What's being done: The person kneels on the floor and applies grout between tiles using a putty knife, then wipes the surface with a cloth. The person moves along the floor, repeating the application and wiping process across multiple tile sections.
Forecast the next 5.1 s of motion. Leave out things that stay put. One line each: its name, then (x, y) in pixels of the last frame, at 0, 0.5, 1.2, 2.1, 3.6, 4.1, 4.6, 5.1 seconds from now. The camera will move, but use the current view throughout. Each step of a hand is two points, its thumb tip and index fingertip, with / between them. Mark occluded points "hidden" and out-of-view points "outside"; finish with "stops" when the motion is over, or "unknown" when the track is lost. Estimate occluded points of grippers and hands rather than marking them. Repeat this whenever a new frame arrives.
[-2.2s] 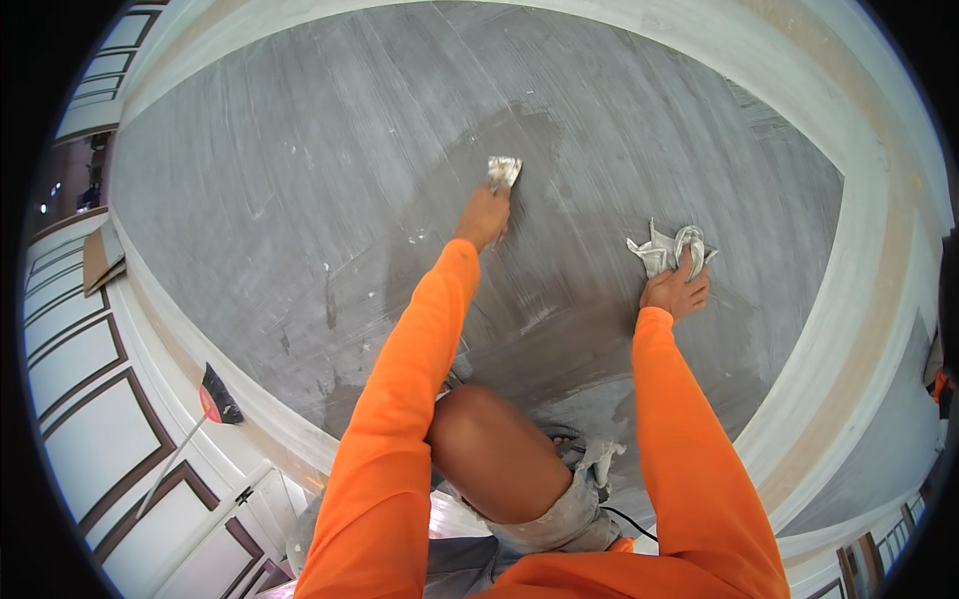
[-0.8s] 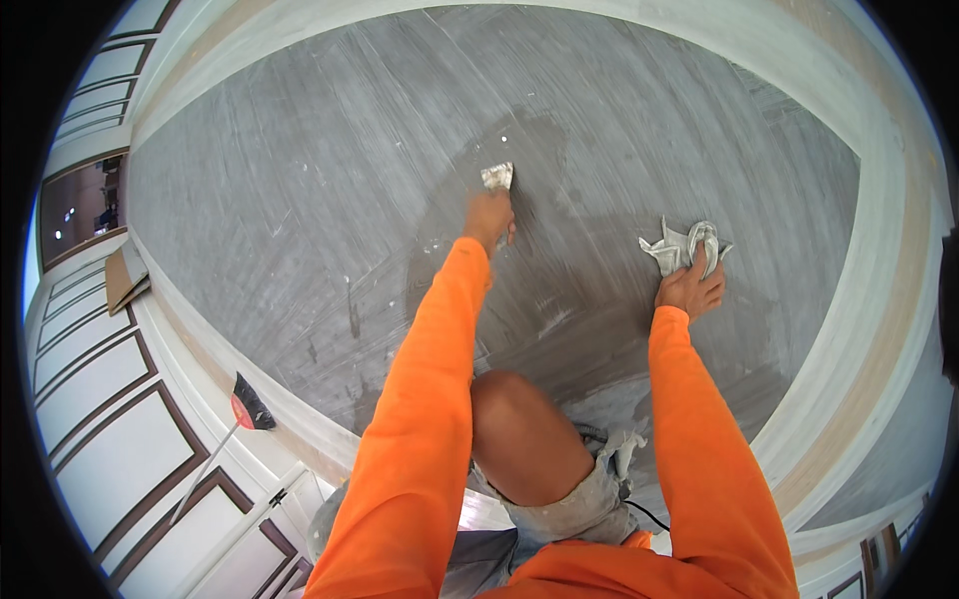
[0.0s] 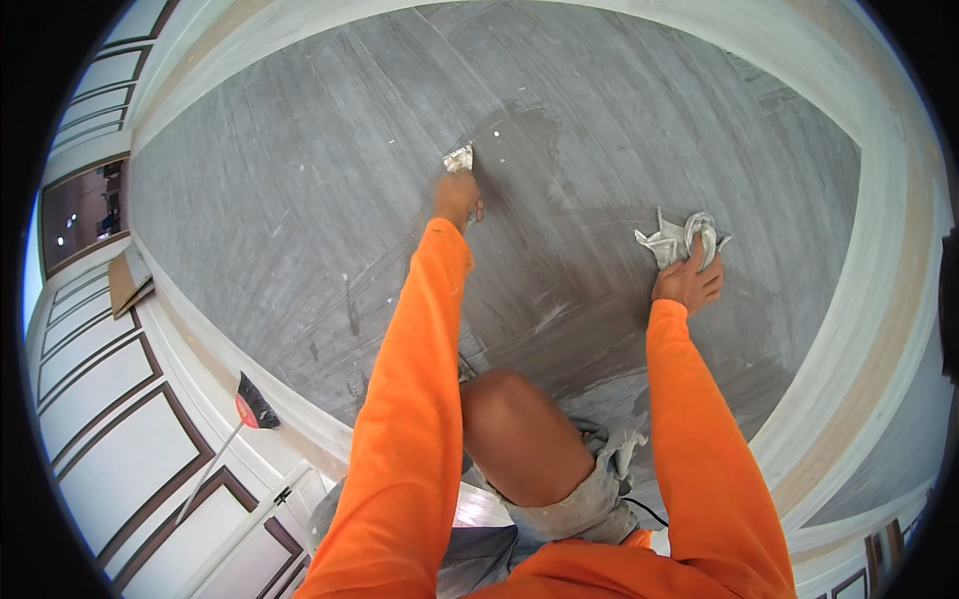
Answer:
stained metal putty knife: (458, 162) (458, 158) (468, 157) (468, 155) (430, 256) stops
left hand: (467, 172)/(472, 185) (472, 171)/(462, 182) (469, 171)/(453, 175) (469, 173)/(451, 173) (434, 273)/(421, 276) stops

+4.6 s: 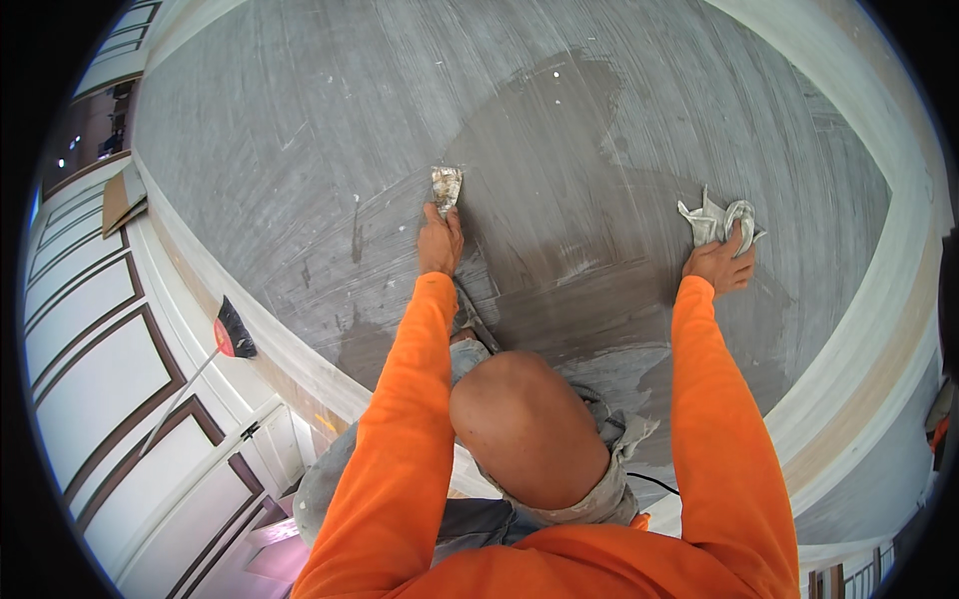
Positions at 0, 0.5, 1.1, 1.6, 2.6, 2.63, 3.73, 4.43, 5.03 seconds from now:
stained metal putty knife: (445, 190) (441, 194) (431, 199) (434, 199) (424, 196) (426, 197) (431, 195) (442, 181) (446, 183)

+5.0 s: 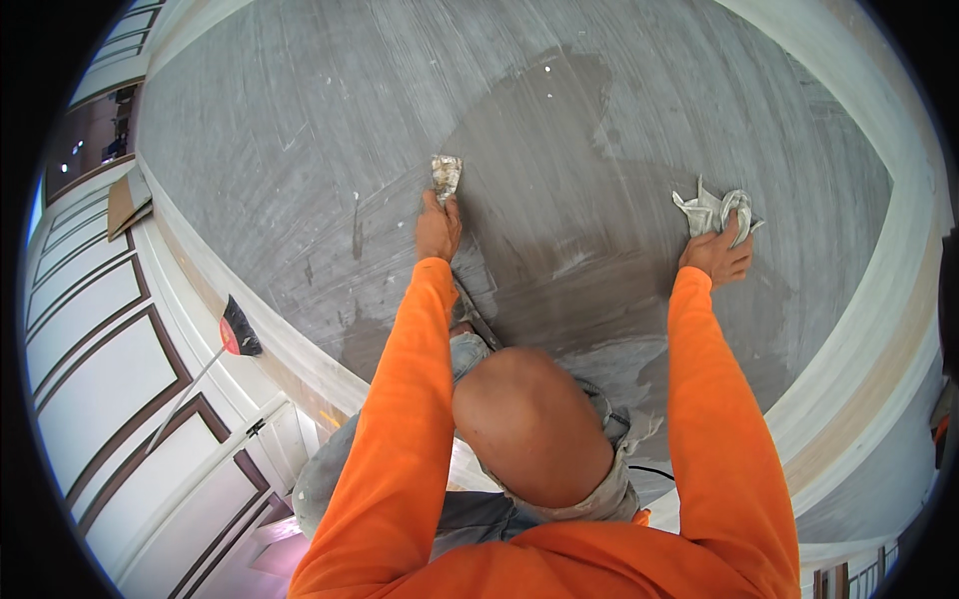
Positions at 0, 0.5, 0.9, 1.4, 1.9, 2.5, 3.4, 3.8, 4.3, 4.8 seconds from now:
stained metal putty knife: (445, 178) (431, 186) (441, 186) (437, 187) (442, 188) (449, 191) (506, 204) (505, 201) (506, 217) (502, 217)
left hand: (448, 196)/(432, 198) (445, 201)/(431, 203) (449, 204)/(434, 207) (449, 204)/(435, 208) (447, 204)/(432, 207) (466, 209)/(449, 211) (513, 227)/(496, 225) (510, 225)/(494, 223) (504, 238)/(488, 236) (500, 239)/(484, 236)

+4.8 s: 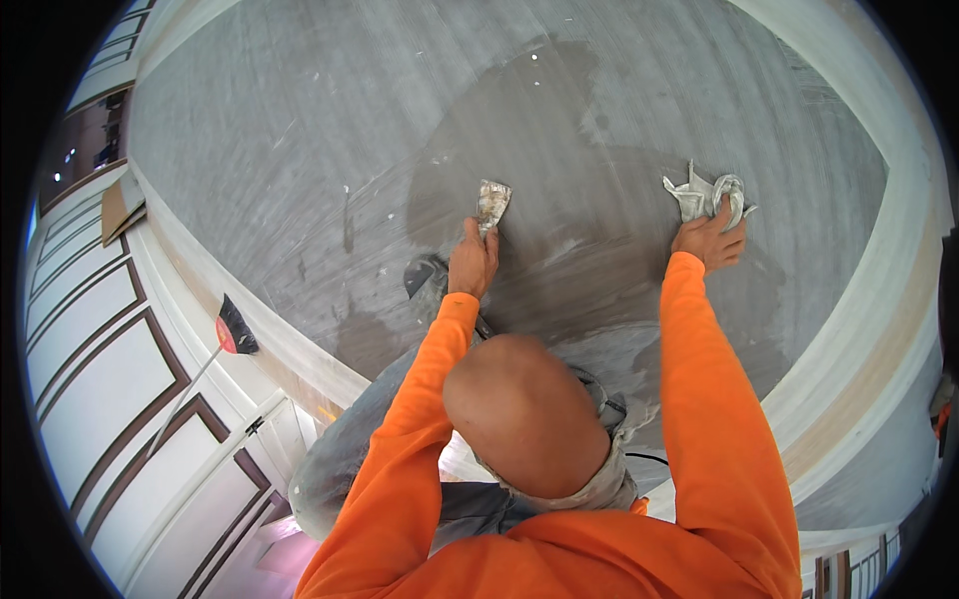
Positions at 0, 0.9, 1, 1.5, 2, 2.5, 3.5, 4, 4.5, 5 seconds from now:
stained metal putty knife: (491, 207) (495, 206) (483, 205) (518, 182) (531, 183) (523, 174) (263, 371) (246, 447) stops
crumpled white cloth: (707, 196) (706, 196) (706, 198) (705, 197) (707, 198) (706, 196) (664, 169) (497, 225) (638, 238) (636, 197)
left hand: (490, 229)/(474, 226) (492, 228)/(475, 226) (490, 228)/(473, 226) (522, 209)/(506, 208) (523, 205)/(506, 203) (522, 203)/(504, 200) (268, 395)/(266, 376) (248, 474)/(249, 451) (263, 478)/(256, 459) (264, 472)/(259, 451)
right hand: (710, 218)/(726, 198) (709, 218)/(725, 197) (709, 218)/(726, 197) (709, 218)/(726, 197) (709, 220)/(726, 198) (708, 218)/(726, 197) (645, 172)/(685, 158) (514, 239)/(502, 210) (626, 253)/(651, 232) (636, 222)/(644, 190)

